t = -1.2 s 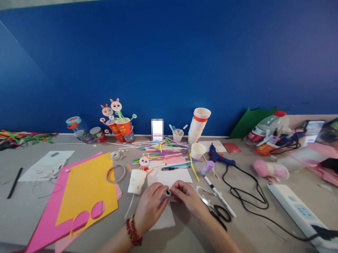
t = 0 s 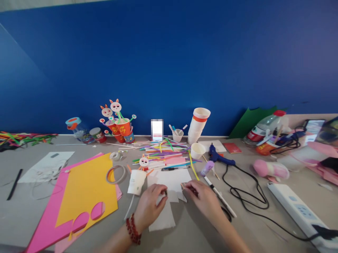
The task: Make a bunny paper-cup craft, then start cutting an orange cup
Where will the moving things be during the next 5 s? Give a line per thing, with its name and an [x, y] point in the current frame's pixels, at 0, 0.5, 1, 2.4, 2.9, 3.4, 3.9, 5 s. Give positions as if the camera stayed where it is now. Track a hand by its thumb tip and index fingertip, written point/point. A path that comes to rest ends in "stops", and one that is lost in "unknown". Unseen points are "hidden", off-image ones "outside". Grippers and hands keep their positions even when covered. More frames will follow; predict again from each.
large thin roll of double-sided tape: [116, 174] [116, 174] [116, 174] [161, 187] [162, 185] [163, 187] [165, 188] [118, 177]
left hand: [165, 196]/[168, 190] [165, 194]/[167, 191] [155, 189]/[159, 188] [162, 201]/[166, 201] [163, 198]/[166, 201] [162, 197]/[165, 203] [162, 196]/[164, 202] [166, 195]/[165, 193]
right hand: [187, 188]/[186, 191] [187, 199]/[184, 199] [181, 197]/[178, 197] [174, 197]/[174, 201] [175, 196]/[173, 195] [172, 196]/[173, 203] [173, 200]/[172, 204] [180, 188]/[179, 190]

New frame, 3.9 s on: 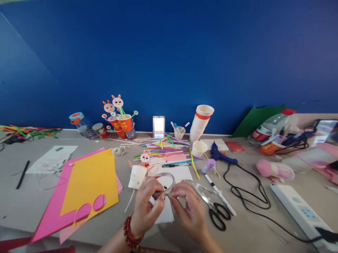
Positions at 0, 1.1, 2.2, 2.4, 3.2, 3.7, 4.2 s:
large thin roll of double-sided tape: [164, 183] [119, 171] stops
small round paper cutout with black center: hidden [165, 188] [165, 186] [165, 187] [169, 182] [169, 180] [167, 177]
left hand: [161, 192]/[163, 197] [166, 191]/[165, 189] [163, 188]/[164, 187] [163, 188]/[164, 187] [165, 185]/[165, 184] [168, 185]/[171, 186] [165, 177]/[164, 181]
right hand: [172, 196]/[171, 199] [180, 185]/[179, 187] [175, 191]/[171, 179] [172, 190]/[169, 176] [174, 182]/[177, 170] [174, 180]/[180, 169] [177, 181]/[177, 183]

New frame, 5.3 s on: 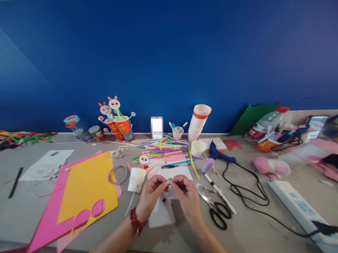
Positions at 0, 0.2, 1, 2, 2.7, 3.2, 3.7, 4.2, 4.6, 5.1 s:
small round paper cutout with black center: [169, 181] [169, 181] [169, 183] [171, 187] stops
left hand: [168, 182]/[166, 184] [168, 182]/[166, 185] [166, 183]/[165, 187] [167, 192]/[172, 194] [169, 186]/[168, 191] [165, 184]/[167, 188] [169, 185]/[169, 190] stops
right hand: [172, 182]/[173, 184] [172, 182]/[173, 184] [175, 182]/[178, 181] [174, 190]/[172, 193] [175, 186]/[176, 192] stops

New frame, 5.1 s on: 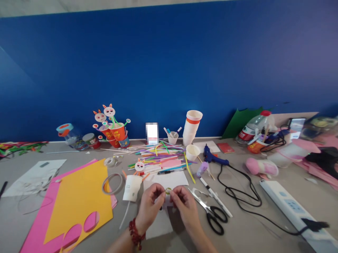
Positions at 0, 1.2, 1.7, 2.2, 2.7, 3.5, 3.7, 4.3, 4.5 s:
small round paper cutout with black center: [168, 191] [167, 195] [169, 194] [168, 195] [168, 196] [169, 194] [167, 192] [169, 200] [169, 203]
left hand: [165, 192]/[164, 196] [164, 197]/[168, 198] [164, 197]/[167, 200] [165, 197]/[167, 199] [165, 198]/[167, 201] [164, 198]/[166, 200] [163, 195]/[164, 198] [167, 199]/[165, 201] [166, 203]/[166, 204]
right hand: [171, 191]/[173, 198] [173, 199]/[166, 197] [172, 198]/[170, 199] [170, 198]/[169, 200] [171, 198]/[169, 201] [177, 196]/[176, 201] [182, 194]/[183, 200] [177, 195]/[173, 196] [174, 199]/[171, 202]

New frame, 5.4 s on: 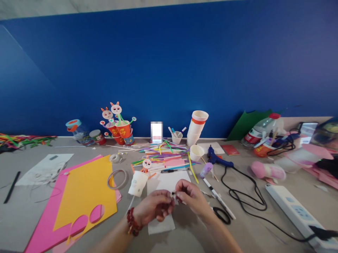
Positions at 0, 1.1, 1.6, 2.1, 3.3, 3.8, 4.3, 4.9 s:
white paper cup with bunny face and orange straws: [138, 183] [148, 182] [168, 191] [174, 191] [184, 212] [186, 216] [187, 215] [188, 214]
small round paper cutout with black center: [174, 195] [180, 197] [183, 191] [199, 183] [186, 183] [185, 188] [187, 192] [186, 194]
left hand: [172, 202]/[172, 205] [152, 185]/[139, 164] [157, 174]/[166, 166] [161, 173]/[165, 170] [183, 185]/[186, 195] [185, 192]/[187, 198] [186, 195]/[190, 200] [185, 197]/[189, 201]
right hand: [177, 194]/[179, 195] [180, 193]/[181, 194] [186, 188]/[187, 189] [202, 179]/[201, 181] [194, 182]/[192, 182] [195, 187]/[193, 188] [194, 191]/[192, 193] [195, 195]/[192, 196]

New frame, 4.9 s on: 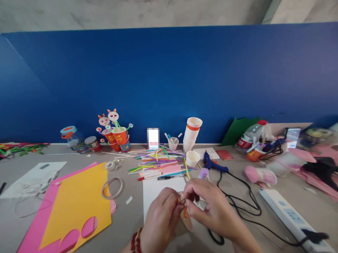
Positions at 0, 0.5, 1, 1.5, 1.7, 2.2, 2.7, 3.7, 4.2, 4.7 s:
white paper cup with bunny face and orange straws: [184, 221] [184, 221] [185, 227] [185, 233] [184, 232] [179, 224] [170, 207] [176, 210] [174, 205] [174, 206]
small round paper cutout with black center: [182, 200] [182, 202] [181, 204] [178, 203] [178, 203] [170, 200] [156, 183] [165, 205] [162, 194] [161, 191]
left hand: [181, 203]/[185, 208] [182, 207]/[186, 210] [182, 209]/[187, 211] [182, 209]/[185, 217] [181, 207]/[184, 215] [171, 201]/[178, 209] [159, 185]/[165, 195] [168, 205]/[176, 202] [164, 195]/[171, 194] [163, 193]/[168, 190]
right hand: [191, 201]/[188, 203] [190, 204]/[187, 208] [188, 201]/[187, 207] [186, 199]/[185, 205] [186, 199]/[184, 203] [217, 190]/[216, 186] [169, 225]/[173, 191] [165, 213]/[168, 189] unknown

